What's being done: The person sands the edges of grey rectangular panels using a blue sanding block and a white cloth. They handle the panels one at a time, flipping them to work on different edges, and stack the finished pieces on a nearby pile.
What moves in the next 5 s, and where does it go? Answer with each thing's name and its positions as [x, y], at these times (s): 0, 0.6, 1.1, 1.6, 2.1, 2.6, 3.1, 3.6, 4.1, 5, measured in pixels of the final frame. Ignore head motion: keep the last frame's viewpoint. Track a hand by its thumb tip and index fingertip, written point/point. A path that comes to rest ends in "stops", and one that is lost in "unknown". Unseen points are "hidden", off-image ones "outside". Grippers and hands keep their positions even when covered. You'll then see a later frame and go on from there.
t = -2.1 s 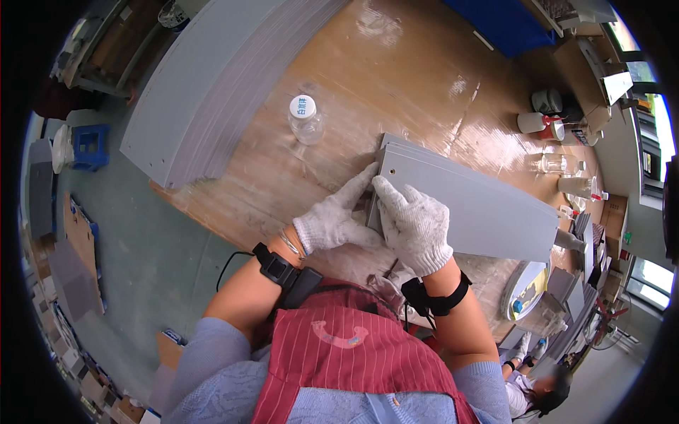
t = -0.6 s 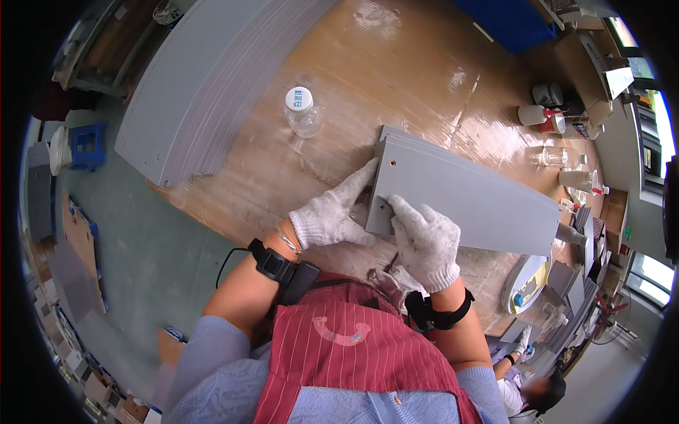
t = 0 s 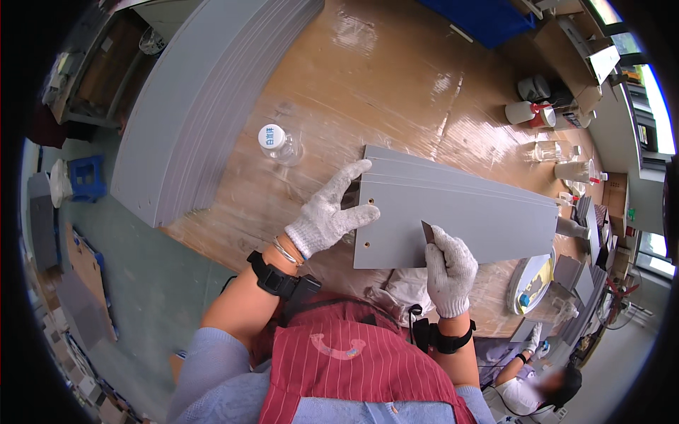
bunch of long grey panels: [465, 216] [460, 220] [463, 219] [468, 205] [456, 205] [465, 217] [470, 250] [470, 251] [487, 291] [467, 226]
long grey panel with holes: hidden hidden hidden hidden hidden hidden hidden [443, 193] [474, 198] [470, 151]
thin metal scraper blade: [428, 232] [364, 267] [379, 282] [424, 307] [441, 298] hidden hidden hidden hidden [452, 302]
left hand: [374, 213]/[364, 164] [371, 199]/[373, 170] [371, 199]/[375, 163] [429, 276]/[455, 246] [326, 244]/[328, 246] [363, 266]/[354, 271] [341, 177]/[344, 161] [371, 183]/[365, 158] [390, 140]/[401, 137] [281, 126]/[321, 116]
right hand: [433, 245]/[435, 231] [382, 280]/[379, 266] [389, 296]/[390, 284] [426, 321]/[432, 312] [435, 308]/[439, 300] [426, 264]/[419, 259] [446, 288]/[442, 280] [452, 288]/[453, 279] [464, 333]/[467, 318] [449, 274]/[445, 261]

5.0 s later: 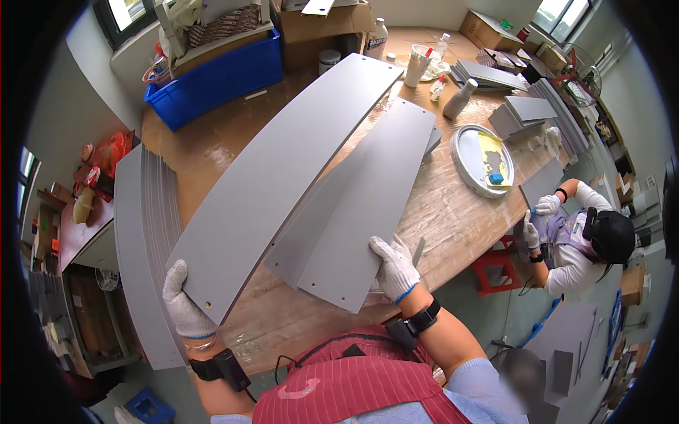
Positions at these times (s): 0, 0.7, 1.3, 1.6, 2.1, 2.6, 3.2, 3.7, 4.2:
bunch of long grey panels: [377, 196] [464, 195] [369, 218] [386, 210] [380, 217] [365, 219] [405, 196] [346, 220] [325, 252]
long grey panel with holes: [276, 175] [318, 210] hidden hidden hidden hidden hidden hidden hidden
left hand: [181, 264]/[197, 243] [240, 286]/[246, 265] [284, 297]/[291, 286] [283, 286]/[298, 296] [285, 275]/[296, 267] [268, 279]/[292, 268] [289, 245]/[275, 225] [303, 195]/[307, 187] [261, 294]/[259, 283]
right hand: [378, 240]/[371, 236] [478, 247]/[465, 241] [369, 264]/[372, 248] [390, 251]/[388, 241] [392, 239]/[384, 237] [374, 249]/[368, 241] [427, 255]/[416, 242] [450, 239]/[421, 227] [488, 205]/[469, 208]

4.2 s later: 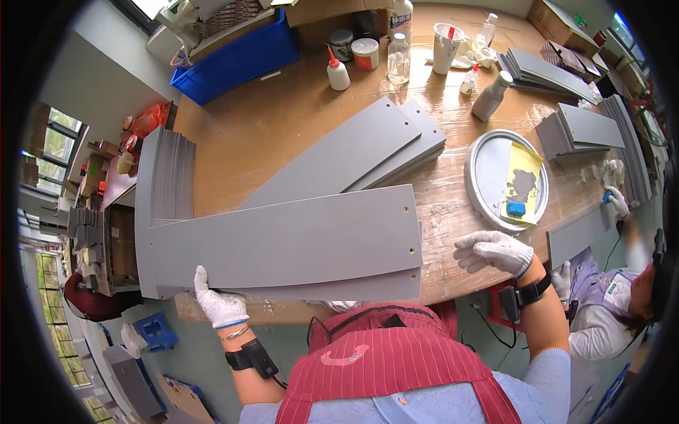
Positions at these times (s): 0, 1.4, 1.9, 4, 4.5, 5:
bunch of long grey panels: [281, 244] [321, 179] [314, 194] [380, 297] [370, 284] [365, 280]
left hand: [199, 265]/[207, 256] [209, 271]/[206, 270] [232, 257]/[231, 241] [279, 361]/[287, 335] [268, 343]/[277, 323] [266, 338]/[273, 324]
right hand: [474, 247]/[456, 241] [372, 185]/[371, 187] [337, 198]/[346, 193] [383, 331]/[376, 318] [373, 315]/[369, 305] [368, 302]/[362, 295]

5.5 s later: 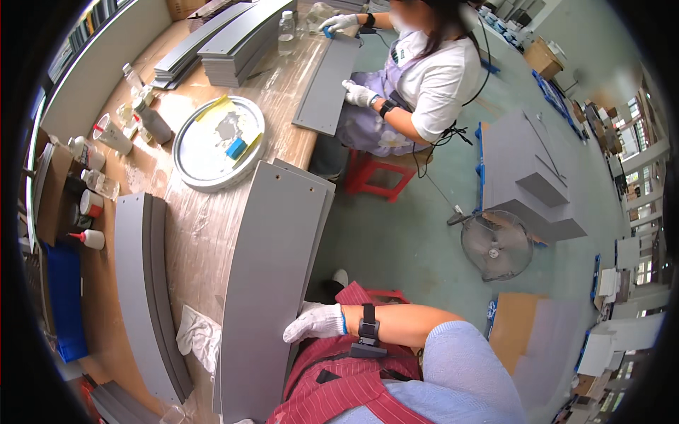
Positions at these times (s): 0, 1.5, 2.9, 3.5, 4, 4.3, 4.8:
bunch of long grey panels: [267, 291] [560, 211] [550, 132] [544, 126] [543, 129] [541, 134] [551, 130]
left hand: [251, 415]/[237, 395] [536, 171]/[538, 175] [527, 114]/[522, 116] [522, 103]/[516, 106] [517, 104]/[510, 106] [514, 103]/[509, 103] [534, 113]/[530, 113]
right hand: [290, 333]/[280, 330] [544, 263]/[543, 259] [545, 150]/[544, 150] [537, 138]/[534, 138] [537, 137]/[533, 139] [531, 137]/[527, 138] [524, 153]/[521, 152]

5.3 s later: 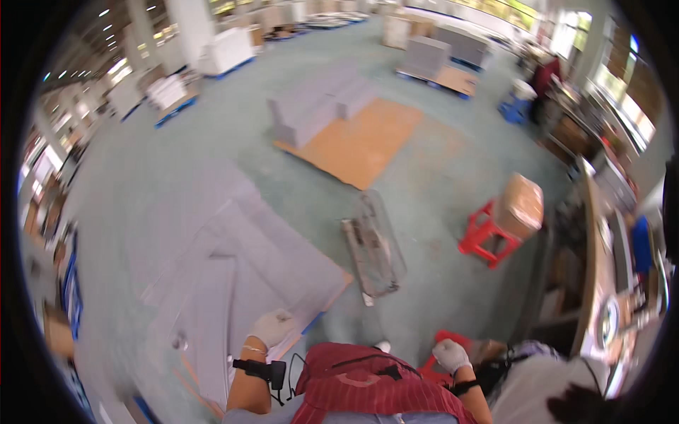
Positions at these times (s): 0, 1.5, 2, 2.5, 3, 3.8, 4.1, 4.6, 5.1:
long grey panel with holes: hidden [627, 256] [627, 256] [627, 256] [627, 256] [622, 262] stops
thin metal scraper blade: hidden [606, 257] [606, 257] [598, 260] [627, 253] [633, 273] [632, 280] [630, 272] [629, 271]
white cloth: hidden [608, 242] [608, 242] [603, 251] [599, 214] [590, 208] stops
left hand: [294, 322]/[289, 318] [532, 204]/[528, 202] [586, 212]/[585, 212] [601, 234]/[601, 238] [607, 206]/[610, 208] [615, 220]/[612, 217] stops
right hand: [437, 352]/[437, 355] [583, 278]/[581, 281] [603, 267]/[602, 268] [597, 266]/[596, 269] [622, 254]/[624, 255] [630, 276]/[631, 277] [628, 281]/[629, 283] [626, 276]/[628, 277] [625, 273]/[627, 274]

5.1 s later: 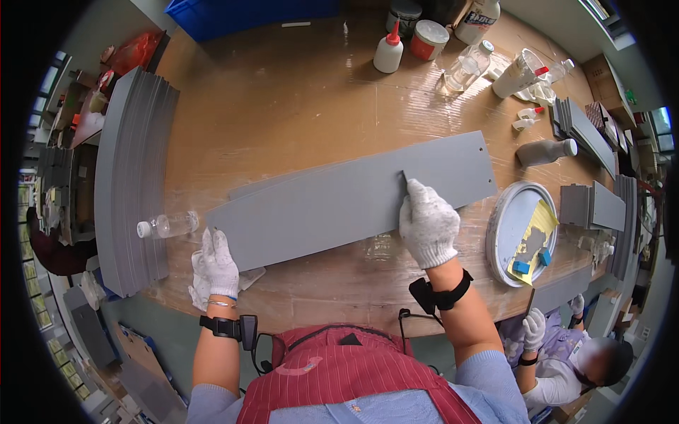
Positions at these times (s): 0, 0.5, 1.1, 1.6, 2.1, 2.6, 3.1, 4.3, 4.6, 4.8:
long grey panel with holes: [355, 199] [348, 203] [364, 195] [364, 195] [364, 195] [364, 195] [375, 188] [347, 219] [354, 211] [340, 212]
thin metal scraper blade: [404, 180] [443, 167] [322, 166] [309, 176] [251, 217] [526, 173] [528, 178] [307, 265] [255, 248] [343, 202]
white cloth: [217, 284] [217, 284] [237, 268] [239, 268] [234, 270] [229, 274] stops
left hand: [220, 234]/[211, 230] [232, 228]/[228, 215] [204, 258]/[235, 248] [218, 248]/[245, 247] [211, 251]/[237, 248] [204, 250]/[221, 245] [259, 217]/[247, 187] [221, 268]/[229, 254] [223, 249]/[229, 243] [220, 250]/[229, 248]
right hand: [409, 202]/[411, 188] [435, 178]/[438, 168] [322, 187]/[323, 175] [319, 194]/[320, 183] [271, 232]/[267, 220] [513, 178]/[515, 178] [517, 185]/[517, 186] [322, 278]/[324, 269] [274, 263]/[276, 259] [357, 216]/[360, 215]

